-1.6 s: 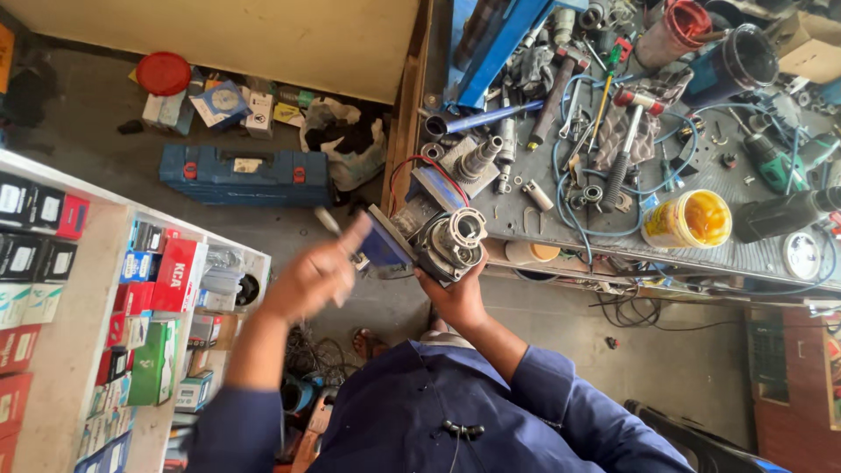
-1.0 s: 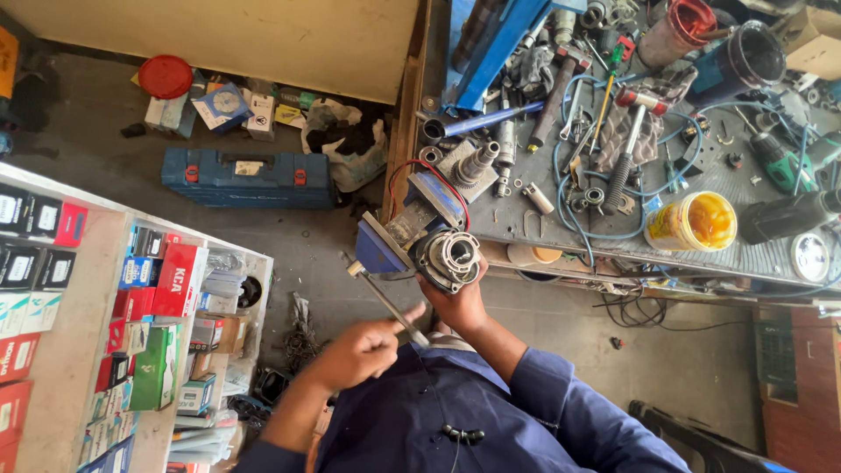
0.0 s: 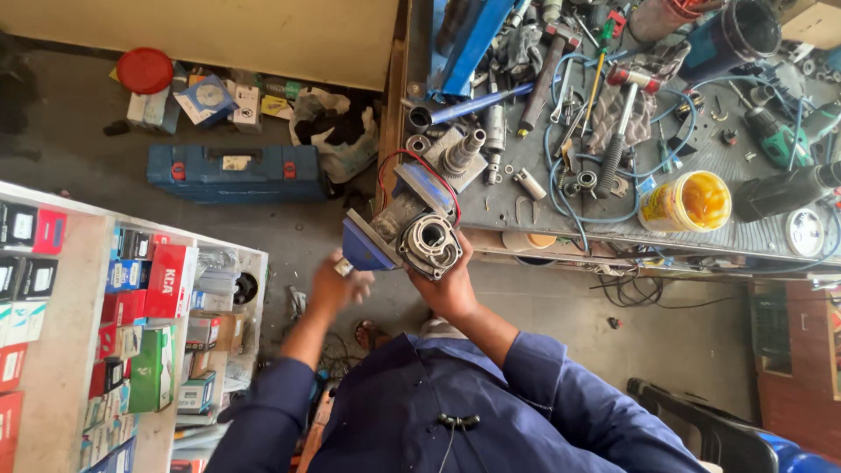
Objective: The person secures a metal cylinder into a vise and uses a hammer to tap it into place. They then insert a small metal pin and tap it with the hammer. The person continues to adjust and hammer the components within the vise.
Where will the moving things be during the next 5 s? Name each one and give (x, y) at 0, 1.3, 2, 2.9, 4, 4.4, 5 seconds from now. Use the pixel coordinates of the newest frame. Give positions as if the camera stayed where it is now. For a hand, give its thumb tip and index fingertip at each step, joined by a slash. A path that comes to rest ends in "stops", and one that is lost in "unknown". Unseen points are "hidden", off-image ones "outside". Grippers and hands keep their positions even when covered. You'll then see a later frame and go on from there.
steel vise handle: (342, 269) (335, 265) (334, 263) (315, 240) stops
left hand: (376, 254)/(374, 247) (283, 199)/(330, 234) (322, 208)/(321, 224) (325, 201)/(315, 207) (440, 273)/(378, 200) (441, 271)/(392, 205) (441, 271)/(399, 203)
right hand: (404, 263)/(452, 225) (402, 269)/(443, 231) (406, 278)/(427, 236) (405, 276)/(436, 229) (438, 265)/(433, 228) (417, 265)/(430, 213) (421, 268)/(441, 226)

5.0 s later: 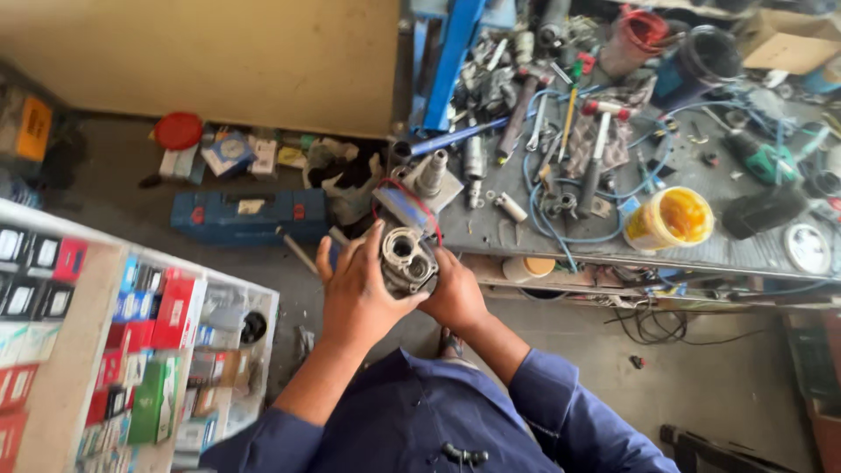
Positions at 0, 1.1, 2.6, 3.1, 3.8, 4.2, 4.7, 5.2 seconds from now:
small metal gear shaft: (568, 202) (568, 204) (548, 244) (530, 265) (431, 261) (424, 260) stops
left hand: (422, 290)/(376, 224) (530, 245)/(528, 232) (526, 244)/(514, 233) (499, 277)/(497, 268) (445, 302)/(412, 274) (423, 305)/(408, 278) (399, 287)/(392, 261) (410, 287)/(404, 250)
right hand: (409, 293)/(428, 251) (571, 217)/(566, 197) (554, 255)/(549, 241) (536, 277)/(542, 257) (442, 270)/(440, 246) (435, 272)/(433, 251) (431, 279)/(432, 256) (424, 283)/(426, 257)

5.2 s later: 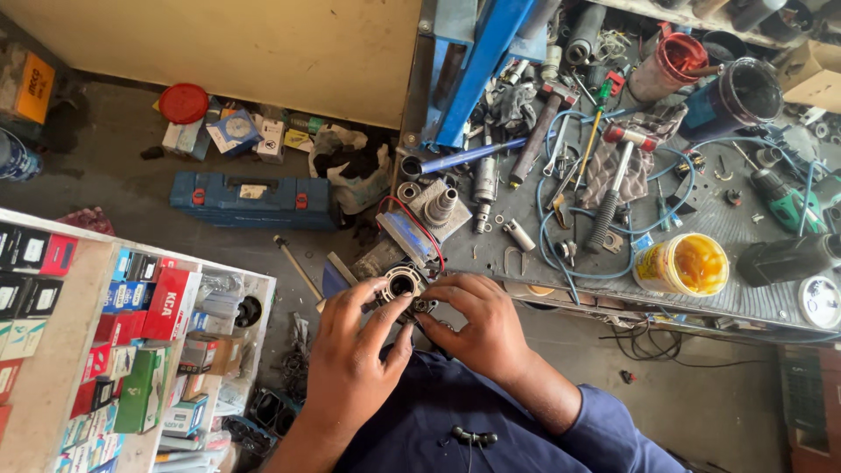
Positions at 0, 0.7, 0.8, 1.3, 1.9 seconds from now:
right hand: (422, 320)/(427, 295) (420, 319)/(425, 294) (421, 319)/(425, 293) (427, 327)/(431, 279) (428, 343)/(415, 297)

